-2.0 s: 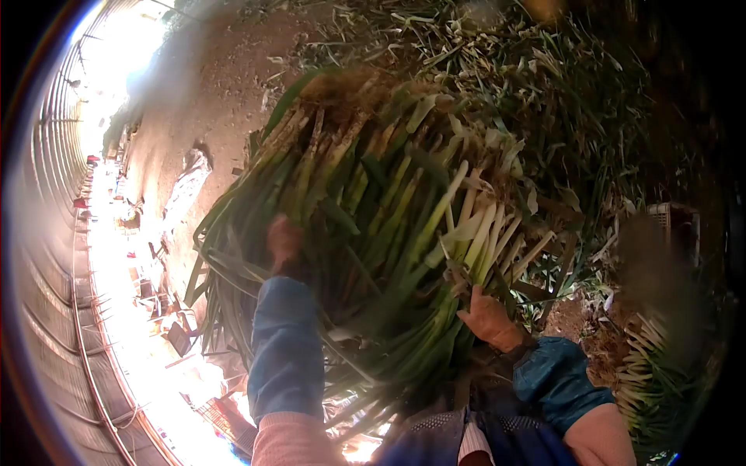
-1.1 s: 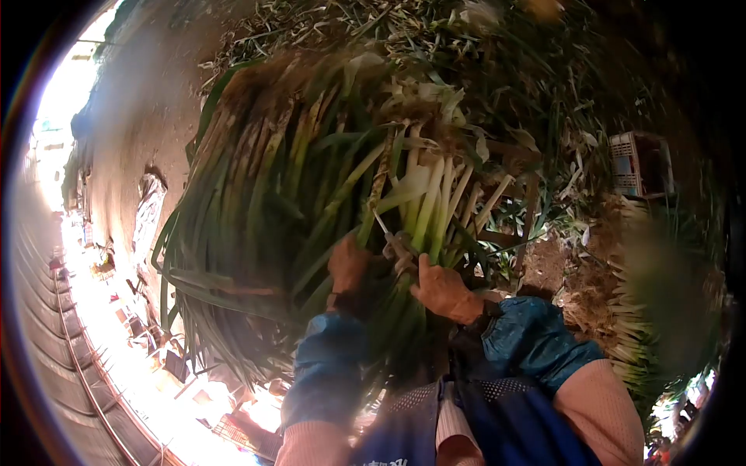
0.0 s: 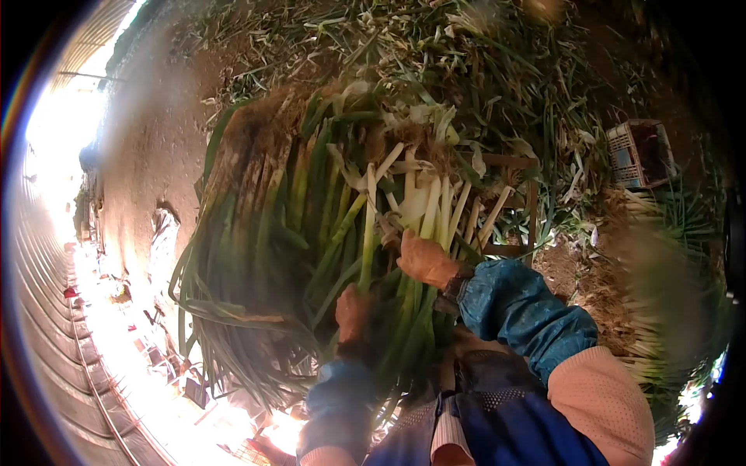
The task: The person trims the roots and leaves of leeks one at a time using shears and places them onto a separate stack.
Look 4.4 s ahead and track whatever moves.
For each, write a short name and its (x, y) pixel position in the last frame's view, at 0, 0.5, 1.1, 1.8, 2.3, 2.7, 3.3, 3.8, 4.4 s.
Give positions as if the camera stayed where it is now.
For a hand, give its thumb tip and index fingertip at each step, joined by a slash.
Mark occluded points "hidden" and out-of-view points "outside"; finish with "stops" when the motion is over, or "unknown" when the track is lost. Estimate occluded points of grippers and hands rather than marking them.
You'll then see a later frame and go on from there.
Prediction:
metal shears: (390, 230) (396, 252) (413, 241) (440, 228) (397, 257) (374, 270) (383, 291) (376, 279) (368, 256)
leek: (368, 239) (383, 235) (426, 216) stops
slender peeled leek: (356, 206) (356, 206) (371, 195) (377, 224) stops
thick leek: hidden hidden hidden (322, 211) (321, 229) (341, 229) (348, 231) (347, 261) (347, 272)
left hand: (372, 299)/(358, 293) (389, 304)/(376, 299) (364, 224)/(355, 222) (324, 252)/(315, 252) (330, 269)/(320, 268) (344, 266)/(334, 267) (355, 276)/(345, 276) (358, 311)/(356, 305) (354, 326)/(364, 321)
right hand: (401, 255)/(414, 225) (413, 270)/(423, 245) (428, 272)/(440, 252) (446, 251)/(458, 237) (411, 293)/(423, 272) (396, 305)/(404, 284) (405, 324)/(415, 291) (399, 310)/(408, 288) (384, 284)/(390, 265)

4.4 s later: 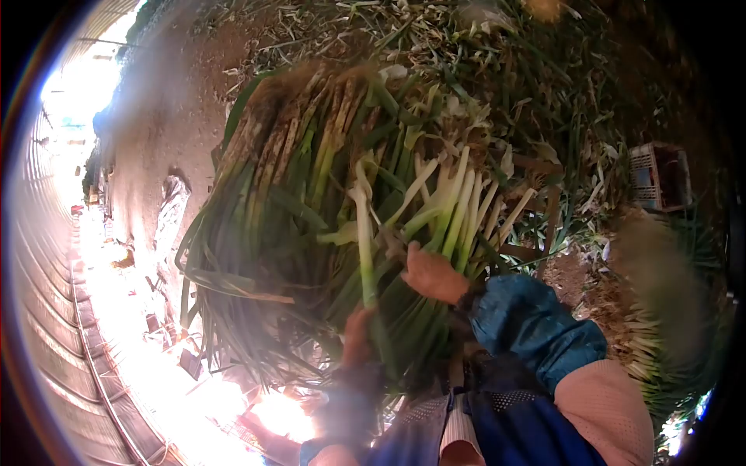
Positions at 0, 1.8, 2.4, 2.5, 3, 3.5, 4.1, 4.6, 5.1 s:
metal shears: (392, 242) (452, 226) (405, 254) (392, 254) (394, 265) (401, 264) (366, 255) (353, 231) (341, 208)
thick leek: (366, 256) (416, 212) stops
leek: hidden hidden (245, 215) (272, 203) (335, 213) (325, 200) (330, 215) (338, 215) (349, 225)
left hand: (369, 314)/(379, 309) (265, 219)/(254, 214) (246, 266)/(242, 263) (279, 266)/(276, 261) (377, 292)/(372, 286) (346, 254)/(340, 237) (355, 266)/(362, 253) (361, 279)/(362, 268) (372, 286)/(375, 277)
right hand: (406, 273)/(413, 254) (452, 256)/(467, 236) (417, 292)/(429, 266) (408, 296)/(419, 271) (410, 299)/(419, 268) (419, 304)/(432, 269) (385, 287)/(396, 254) (368, 257)/(379, 226) (354, 234)/(364, 204)

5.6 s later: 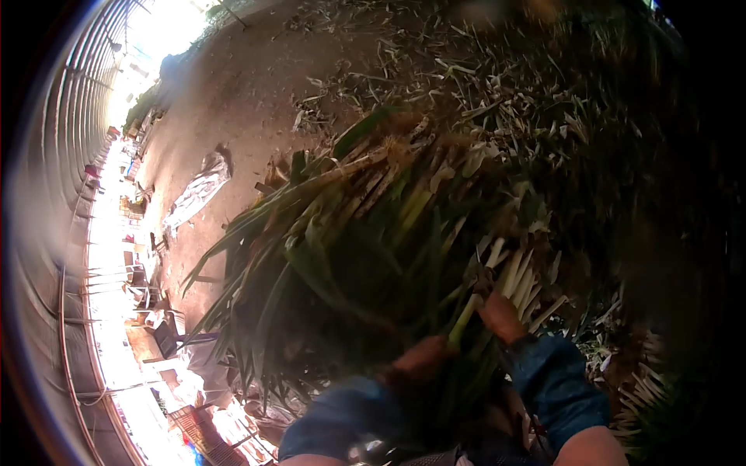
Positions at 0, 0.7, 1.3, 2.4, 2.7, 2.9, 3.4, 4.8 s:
metal shears: (481, 280) (443, 311) (463, 333) (460, 320) (448, 327) (441, 310) (431, 295) (423, 339)
leek: (467, 312) (484, 278) (484, 278) (484, 278) (484, 278) (484, 278) (484, 278) hidden
leek: hidden (335, 191) (435, 260) (460, 279) (436, 295) (438, 302) (452, 321) (528, 300)
thick leek: hidden hidden (383, 232) (389, 227) (389, 227) (389, 227) (389, 227) (404, 262)
left hand: (447, 359)/(451, 351) (333, 198)/(319, 207) (399, 298)/(386, 288) (426, 334)/(415, 318) (403, 369)/(405, 351) (405, 383)/(407, 367) (419, 388)/(421, 371) (388, 324)/(385, 314)
right hand: (477, 305)/(487, 288) (445, 348)/(463, 329) (464, 373)/(482, 354) (462, 358)/(482, 335) (456, 368)/(475, 341) (450, 347)/(462, 334) (443, 326)/(456, 309) (437, 382)/(453, 350)

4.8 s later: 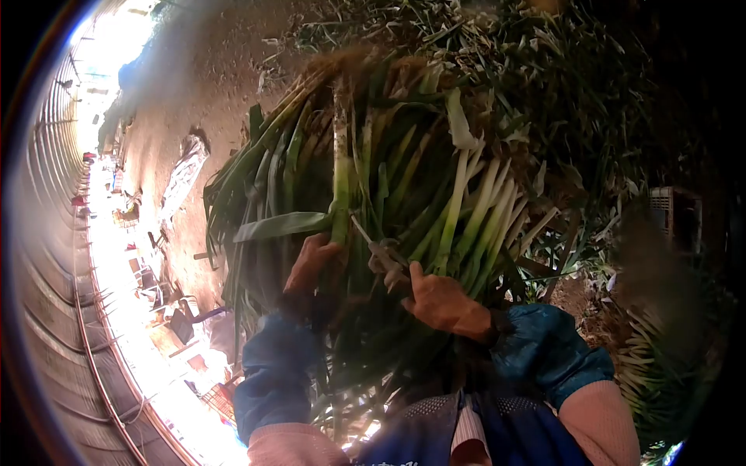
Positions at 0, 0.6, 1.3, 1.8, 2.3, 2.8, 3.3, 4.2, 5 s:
metal shears: (384, 259) (398, 237) (405, 236) (414, 261) (415, 229) (455, 216) (413, 242) (415, 222) (405, 193)
thick leek: (340, 181) (345, 184) (372, 229) (379, 240) (382, 237) (439, 245) stops
slender leek: hidden hidden hidden hidden hidden (374, 182) (372, 172) (375, 195) (385, 214)
left hand: (342, 247)/(341, 238) (349, 241)/(341, 227) (388, 311)/(388, 285) (393, 319)/(397, 296) (396, 324)/(395, 295) (397, 250)/(393, 242) (387, 207)/(369, 204) (387, 244)/(376, 241) (399, 276)/(393, 275)
right hand: (405, 303)/(419, 267) (415, 280)/(431, 241) (417, 267)/(433, 238) (434, 298)/(449, 268) (428, 256)/(443, 223) (470, 253)/(479, 231) (429, 284)/(441, 254) (432, 261)/(445, 237) (413, 219)/(429, 200)

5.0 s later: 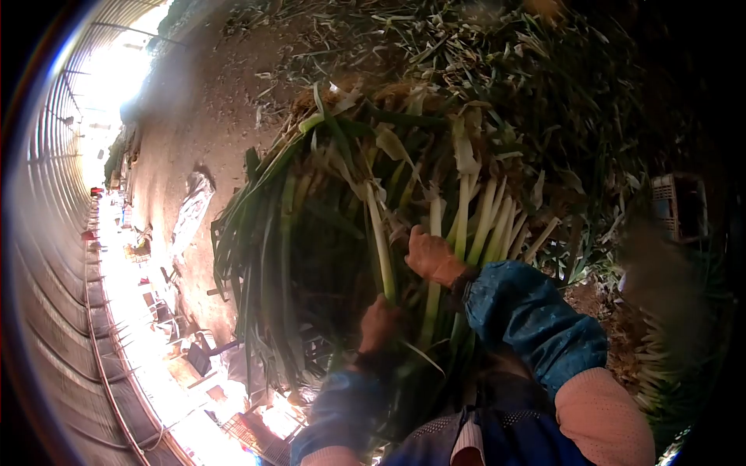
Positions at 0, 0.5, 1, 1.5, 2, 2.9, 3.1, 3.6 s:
metal shears: (396, 228) (440, 226) (450, 204) (441, 207) (438, 204) (438, 202) (432, 203) (431, 205)
slender leek: (382, 247) (439, 252) (423, 238) stops
bunch of untrimmed leeks: hidden (265, 154) (265, 154) (284, 143) (307, 145) (355, 177) stops
untrimmed leek: hidden hidden hidden hidden hidden (264, 152) (264, 152) (280, 160)
left hand: (399, 308)/(393, 306) (430, 298)/(420, 293) (269, 163)/(249, 159) (273, 162)/(274, 152) (298, 158)/(289, 171) (264, 176)/(255, 179) (266, 185)/(260, 188) (287, 201)/(283, 201)
right hand: (406, 253)/(420, 232) (451, 263)/(469, 239) (445, 228)/(461, 212) (438, 226)/(453, 212) (436, 225)/(452, 213) (435, 227)/(447, 210) stops

